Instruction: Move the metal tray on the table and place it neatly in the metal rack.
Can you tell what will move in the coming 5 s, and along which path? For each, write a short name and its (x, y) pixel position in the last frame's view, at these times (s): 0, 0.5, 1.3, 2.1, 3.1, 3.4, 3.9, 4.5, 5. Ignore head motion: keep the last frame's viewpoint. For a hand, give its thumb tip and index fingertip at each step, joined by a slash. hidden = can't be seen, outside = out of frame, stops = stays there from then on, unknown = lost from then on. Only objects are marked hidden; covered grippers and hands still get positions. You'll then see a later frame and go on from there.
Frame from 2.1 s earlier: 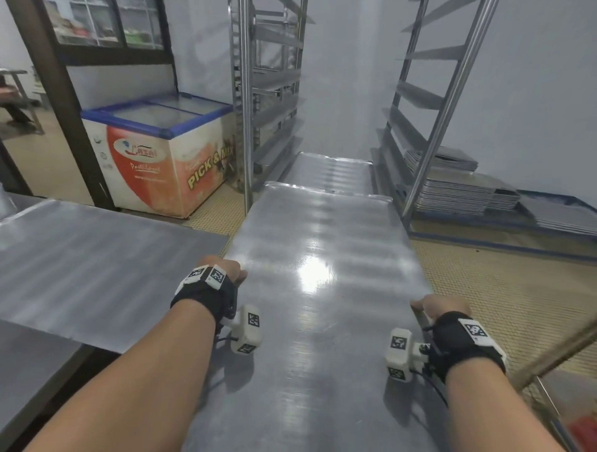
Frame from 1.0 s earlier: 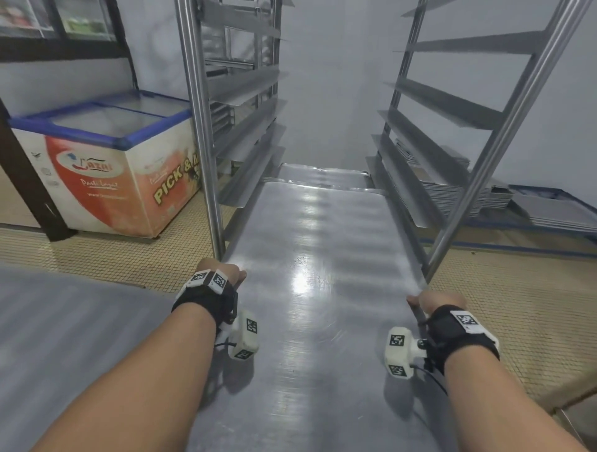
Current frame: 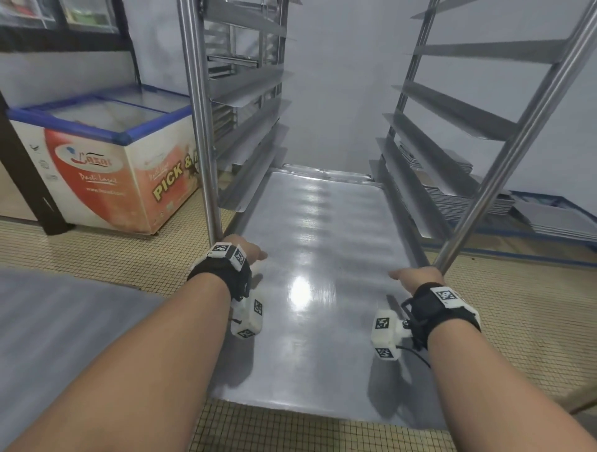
flat metal baking tray: (324, 261) (317, 285) (322, 251) (331, 201) (330, 205) (330, 205) (330, 205) hidden hidden
flat metal baking tray: (56, 336) (56, 336) (56, 336) (56, 336) (56, 336) (56, 336) outside outside outside
left hand: (266, 255)/(240, 252) (313, 403)/(281, 333) (275, 348)/(297, 301) (285, 271)/(305, 238) (276, 281)/(274, 243) (195, 328)/(180, 304) (85, 447)/outside outside outside
right hand: (392, 273)/(416, 278) (329, 357)/(355, 325) (340, 353)/(335, 303) (343, 278)/(335, 248) (320, 281)/(330, 245) (254, 317)/(257, 281) (153, 361)/(156, 349) (140, 349)/(160, 299) (129, 398)/(143, 340)

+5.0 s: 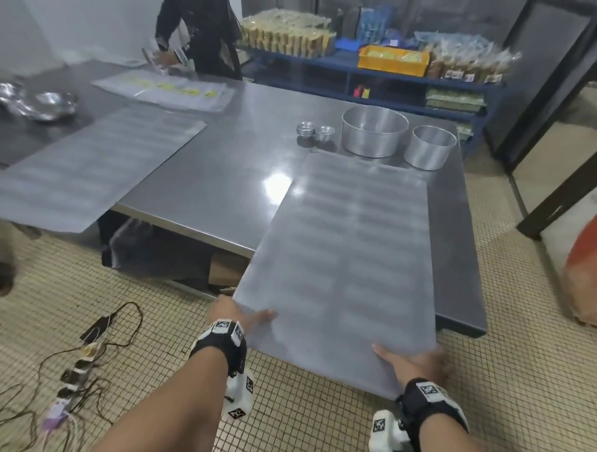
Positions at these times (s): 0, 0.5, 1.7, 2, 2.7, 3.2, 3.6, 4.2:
flat metal baking tray: (353, 252) (288, 247) (169, 215) (158, 198) (151, 184) (150, 184) (154, 186) (180, 202)
left hand: (280, 313)/(240, 314) (185, 313)/(150, 316) (19, 259)/outside (17, 228)/outside outside outside (1, 186)/outside (23, 209)/(5, 211)
right hand: (369, 351)/(425, 350) (281, 333)/(341, 326) (129, 258)/(197, 247) (119, 229)/(183, 221) (73, 203)/(134, 208) (50, 202)/(105, 211) (62, 208)/(109, 213) (88, 230)/(137, 240)

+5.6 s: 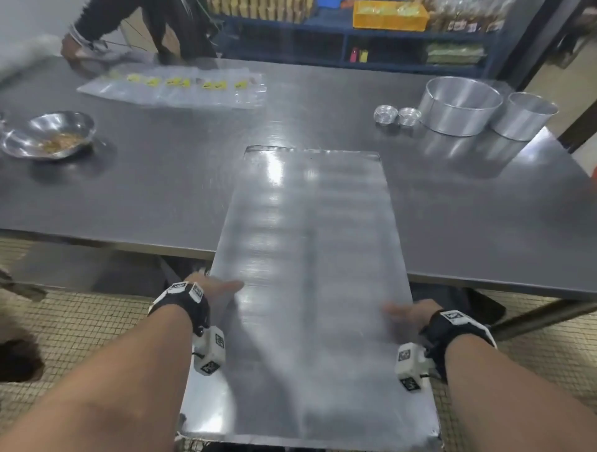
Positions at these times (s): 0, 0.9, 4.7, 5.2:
flat metal baking tray: (310, 270) (318, 278) hidden outside
left hand: (245, 283)/(215, 291) (253, 252)/(236, 261) unknown
right hand: (378, 312)/(401, 326) (392, 286)/(411, 302) unknown

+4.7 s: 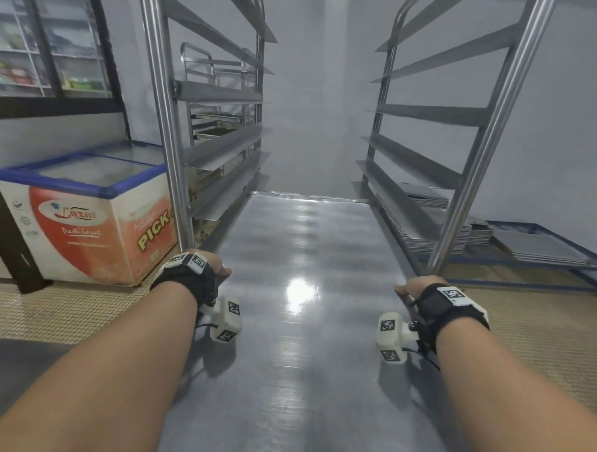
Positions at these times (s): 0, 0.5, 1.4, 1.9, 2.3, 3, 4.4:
flat metal baking tray: hidden (306, 292) (301, 322) (309, 299) (312, 260) (311, 225) (308, 211)
tall steel tray rack: (317, 186) (317, 186) (317, 186) (317, 186) (317, 186) (317, 186) (315, 204)

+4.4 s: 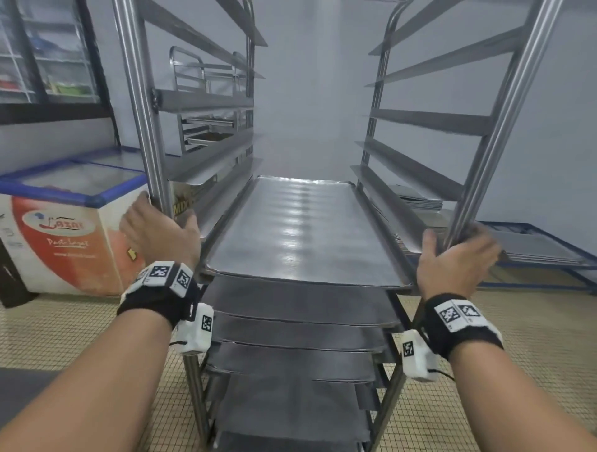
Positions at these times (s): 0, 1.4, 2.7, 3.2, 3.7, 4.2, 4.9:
tall steel tray rack: (310, 219) (310, 183) (293, 162) (296, 157) (300, 152) (301, 148) (303, 144)
left hand: (190, 209)/(152, 199) (210, 166)/(201, 170) (222, 142)/(215, 146) (237, 144)/(230, 142) (251, 137)/(244, 136) (256, 134)/(252, 134) (264, 130)/(260, 130)
right hand: (432, 232)/(469, 231) (400, 185)/(407, 186) (347, 157)/(351, 158) (344, 150)/(349, 151) (345, 146)/(348, 147) (343, 143)/(346, 143) (340, 139)/(342, 139)

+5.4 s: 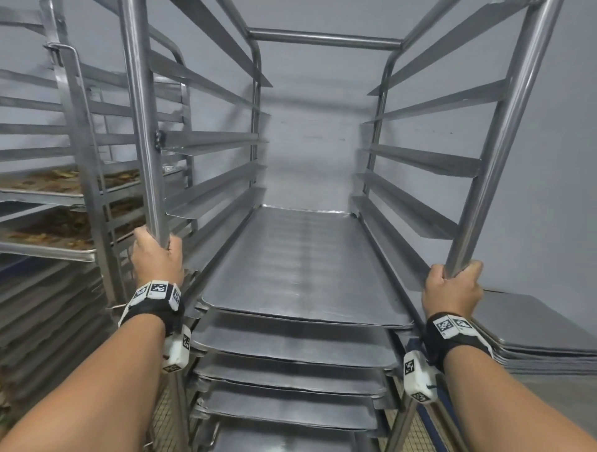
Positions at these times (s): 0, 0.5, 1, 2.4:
tall steel tray rack: (308, 238) (315, 223) (318, 215) (320, 216)
left hand: (168, 235)/(154, 238) (196, 220)/(185, 224) (210, 214)/(201, 217) (229, 213)/(200, 204)
right hand: (447, 270)/(459, 271) (434, 249)/(443, 250) (432, 241)/(439, 242) (412, 241)/(435, 240)

